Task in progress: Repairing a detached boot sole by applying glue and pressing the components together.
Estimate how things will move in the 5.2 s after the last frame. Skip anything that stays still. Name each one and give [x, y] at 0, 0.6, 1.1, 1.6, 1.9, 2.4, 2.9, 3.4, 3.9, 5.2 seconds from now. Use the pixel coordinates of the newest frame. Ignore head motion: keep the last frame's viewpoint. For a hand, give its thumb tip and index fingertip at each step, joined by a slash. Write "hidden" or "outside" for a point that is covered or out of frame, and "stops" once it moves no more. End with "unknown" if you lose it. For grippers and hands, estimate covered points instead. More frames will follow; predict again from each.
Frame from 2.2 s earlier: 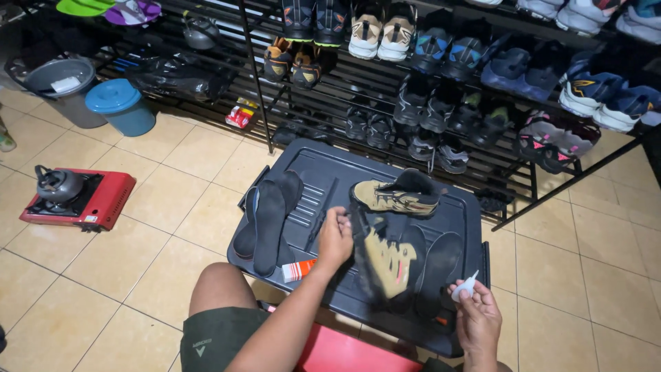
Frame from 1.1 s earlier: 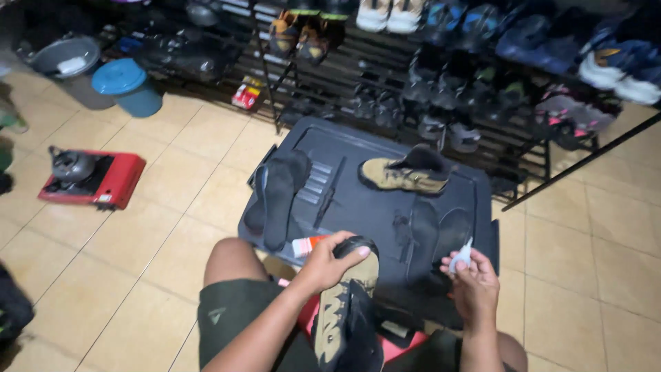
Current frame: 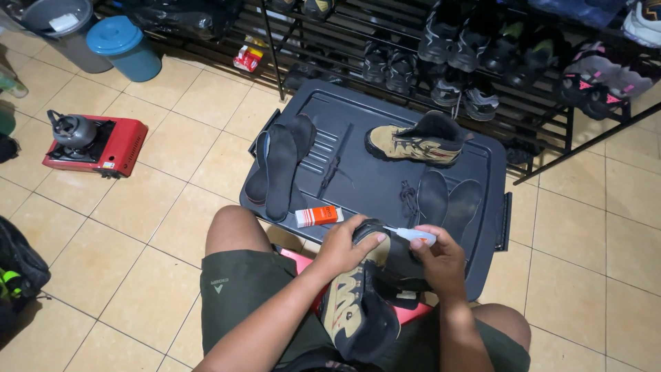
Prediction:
left hand: [382, 236]/[372, 221] [385, 237]/[374, 223] [387, 240]/[371, 226] [384, 249]/[375, 227] [380, 247]/[379, 219] [382, 244]/[379, 220] [382, 246]/[369, 208] [379, 246]/[366, 207] [376, 250]/[370, 217] [386, 246]/[371, 226]

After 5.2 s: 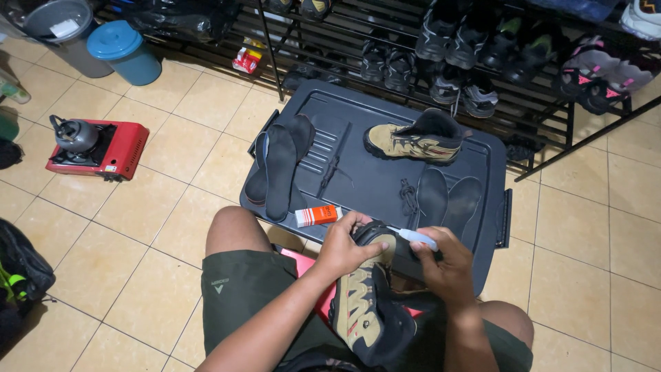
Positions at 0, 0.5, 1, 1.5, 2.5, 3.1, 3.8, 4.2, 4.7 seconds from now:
small white glue bottle: [417, 239] [443, 233] [418, 242] [413, 244] [413, 253] [418, 253] [412, 246] [417, 253] [447, 241]
left hand: [385, 245]/[370, 225] [359, 247]/[363, 219] [361, 248]/[367, 221] [361, 249]/[367, 221] [353, 247]/[360, 219] [348, 245]/[356, 221] [356, 251]/[364, 223] [355, 250]/[363, 220] [355, 266]/[364, 216]
right hand: [415, 244]/[417, 233] [442, 236]/[449, 225] [413, 249]/[420, 234] [410, 250]/[415, 237] [411, 257]/[412, 247] [419, 260]/[418, 247] [409, 251]/[411, 238] [413, 259]/[414, 248] [450, 245]/[450, 234]

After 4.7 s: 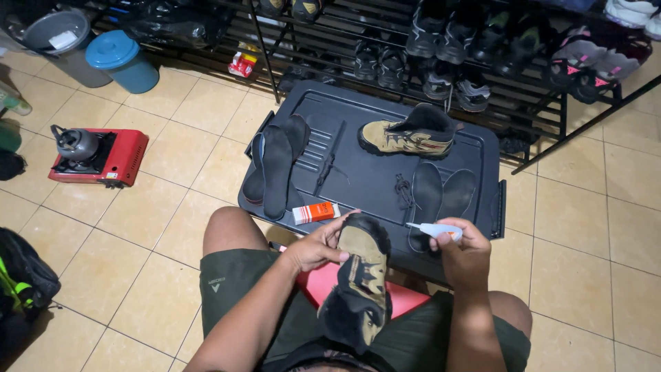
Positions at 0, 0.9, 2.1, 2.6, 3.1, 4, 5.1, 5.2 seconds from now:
tan and black hiking boot: [358, 281] [367, 282] [365, 280] [365, 280] [355, 226] [347, 151] stops
small white glue bottle: [439, 230] [409, 233] [417, 230] [428, 227] [464, 222] [476, 222] [381, 234] [377, 238]
left hand: [351, 259]/[358, 210] [374, 255]/[356, 242] [375, 260]/[357, 244] [375, 259]/[357, 245] [354, 202]/[331, 189] [336, 129]/[319, 141] [390, 244]/[385, 226] [388, 246]/[384, 235]
right hand: [442, 234]/[442, 224] [405, 236]/[408, 226] [416, 230]/[418, 223] [426, 228]/[430, 219] [463, 222]/[465, 217] [476, 231]/[478, 219] [371, 246]/[376, 231] [369, 252]/[375, 235]

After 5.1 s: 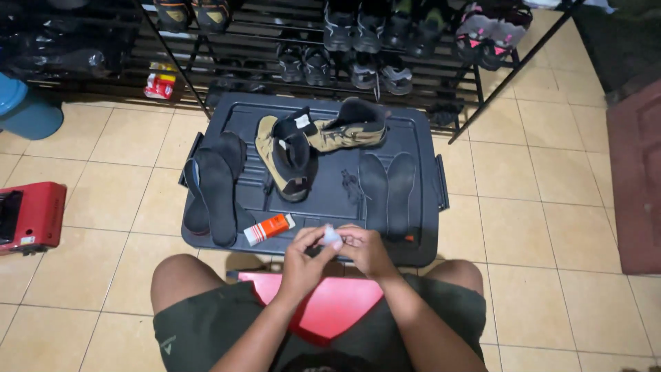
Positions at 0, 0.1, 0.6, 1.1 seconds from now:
small white glue bottle: [330, 237] [328, 242] [319, 246] [314, 243]
left hand: [341, 245]/[332, 228] [339, 247]/[334, 236] [330, 252]/[326, 242] [325, 247]/[323, 237]
right hand: [325, 250]/[327, 235] [324, 257]/[326, 239] [407, 236]/[410, 233] [407, 232]/[403, 230]

